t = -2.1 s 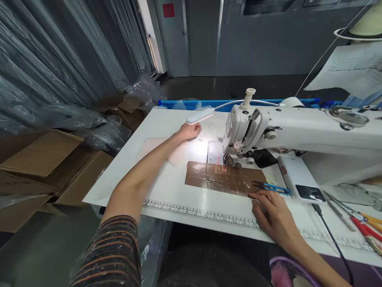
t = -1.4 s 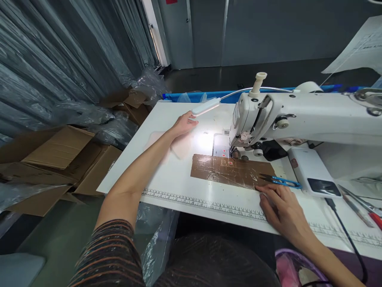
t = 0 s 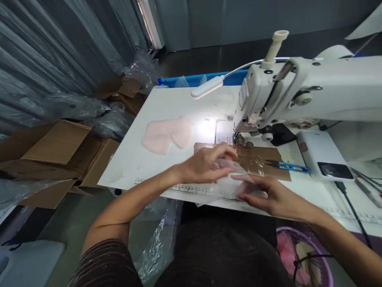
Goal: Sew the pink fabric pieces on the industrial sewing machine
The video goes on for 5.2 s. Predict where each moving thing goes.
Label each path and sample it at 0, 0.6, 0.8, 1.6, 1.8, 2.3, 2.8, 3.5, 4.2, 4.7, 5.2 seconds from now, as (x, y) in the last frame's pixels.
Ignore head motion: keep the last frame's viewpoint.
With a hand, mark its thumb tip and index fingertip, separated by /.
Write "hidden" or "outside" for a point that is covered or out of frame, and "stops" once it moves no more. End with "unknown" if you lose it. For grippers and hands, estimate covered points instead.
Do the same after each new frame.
sheer pink fabric piece: (234, 180) (241, 157) (242, 156) (225, 156) (225, 156) (225, 156) (224, 156) (229, 158) stops
left hand: (234, 174)/(235, 163) (230, 163)/(227, 156) (233, 159)/(228, 152) (224, 156)/(220, 143) (222, 158)/(219, 144) (222, 159)/(219, 145) (223, 158)/(220, 145) (232, 157)/(233, 152) (229, 152)/(236, 143) (230, 152)/(236, 143) (231, 154)/(231, 157)
right hand: (240, 198)/(229, 180) (250, 150)/(254, 151) (245, 148)/(244, 151) (241, 158)/(231, 152) (243, 159)/(232, 152) (244, 161)/(232, 156) (245, 170)/(232, 166) (244, 166)/(231, 163) (243, 162)/(230, 156) stops

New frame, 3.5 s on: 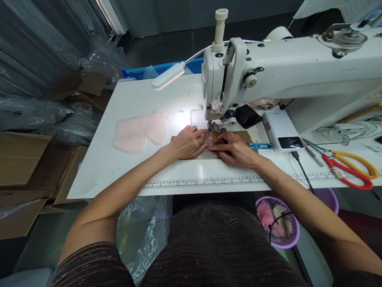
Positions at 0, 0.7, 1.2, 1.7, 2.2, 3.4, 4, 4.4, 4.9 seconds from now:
sheer pink fabric piece: (205, 147) (204, 145) (204, 145) (204, 147) (204, 142) (206, 136) stops
left hand: (207, 146)/(209, 141) (205, 141)/(210, 132) (205, 141)/(210, 132) (206, 143)/(207, 146) (207, 143)/(207, 136) (203, 138)/(204, 142) (206, 145)/(204, 145) (204, 139)/(203, 143) (205, 137)/(203, 138)
right hand: (219, 152)/(207, 152) (218, 149)/(206, 145) (218, 148)/(207, 144) (217, 149)/(207, 145) (217, 148)/(209, 138) (218, 139)/(214, 138) (214, 143)/(209, 140) (213, 139)/(211, 142) (210, 140)/(209, 141)

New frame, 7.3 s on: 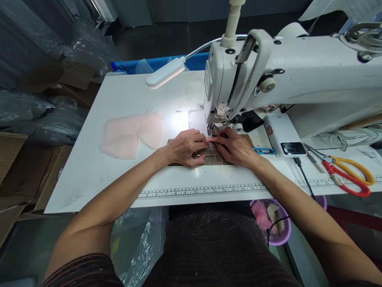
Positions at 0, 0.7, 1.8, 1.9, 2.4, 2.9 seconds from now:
sheer pink fabric piece: (205, 142) (203, 136) (198, 126) (198, 124) (197, 112) (192, 88)
left hand: (203, 155)/(207, 152) (203, 152)/(207, 142) (202, 147)/(207, 136) (202, 147)/(208, 135) (198, 121)/(199, 121) (193, 93)/(191, 87)
right hand: (216, 145)/(208, 141) (215, 148)/(207, 142) (227, 133)/(225, 142) (227, 132)/(229, 145) (223, 140)/(220, 138) (224, 140)/(220, 135)

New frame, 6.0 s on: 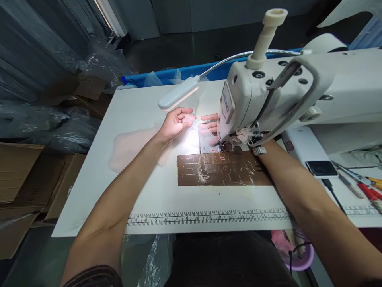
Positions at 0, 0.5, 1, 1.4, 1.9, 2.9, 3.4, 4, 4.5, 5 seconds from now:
sheer pink fabric piece: hidden hidden hidden (133, 154) (131, 154) (223, 180) (225, 178) (228, 170) (207, 170) (207, 169)
left hand: (193, 125)/(192, 115) (194, 130)/(197, 131) (161, 133)/(162, 124) (121, 143)/(122, 141) (117, 141)/(119, 141) (229, 202)/(227, 197) (211, 176)/(225, 170) (212, 181)/(215, 173) (205, 173)/(201, 155) (204, 163)/(194, 143)

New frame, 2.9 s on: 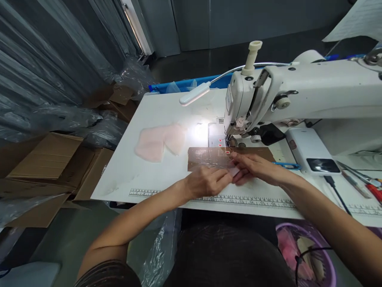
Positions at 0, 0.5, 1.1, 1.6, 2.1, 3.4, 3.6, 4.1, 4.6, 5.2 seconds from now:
sheer pink fabric piece: (226, 166) (227, 165) (231, 160) (212, 158) (213, 159) (211, 159) (211, 158) (220, 154) (221, 155) (221, 157)
left hand: (229, 183)/(228, 180) (215, 162)/(228, 159) (216, 167)/(220, 162) (211, 161)/(209, 146) (210, 153)/(203, 137) (208, 151)/(202, 138) (208, 145)/(202, 135) (224, 154)/(225, 147) (221, 154)/(228, 143) (224, 154)/(227, 144)
right hand: (227, 157)/(230, 171) (235, 176)/(233, 173) (242, 159)/(250, 155) (220, 151)/(219, 151) (231, 158)/(223, 156) (234, 167)/(223, 165) (234, 168)/(222, 166) (234, 163)/(224, 160) stops

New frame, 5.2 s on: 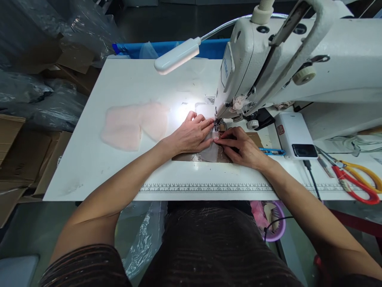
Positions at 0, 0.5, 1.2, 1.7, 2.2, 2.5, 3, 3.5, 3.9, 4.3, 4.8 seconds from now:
sheer pink fabric piece: (209, 144) (211, 145) (211, 140) (212, 136) (212, 138) (213, 138) (213, 136) (210, 139) (209, 136) (210, 135) (209, 128)
left hand: (212, 141)/(215, 130) (209, 149)/(213, 146) (212, 140)/(212, 132) (208, 137)/(207, 133) (211, 148)/(211, 145) (211, 147)/(213, 147) (212, 144)/(210, 144) (209, 152)/(212, 149) (208, 153)/(212, 149) (209, 151)/(214, 143) (209, 149)/(213, 137)
right hand: (224, 148)/(212, 146) (223, 148)/(213, 143) (223, 146)/(215, 138) (235, 141)/(223, 137) (230, 137)/(222, 136) (226, 141)/(216, 136) (228, 140)/(217, 134) (225, 145)/(212, 140) (224, 144)/(212, 138) stops

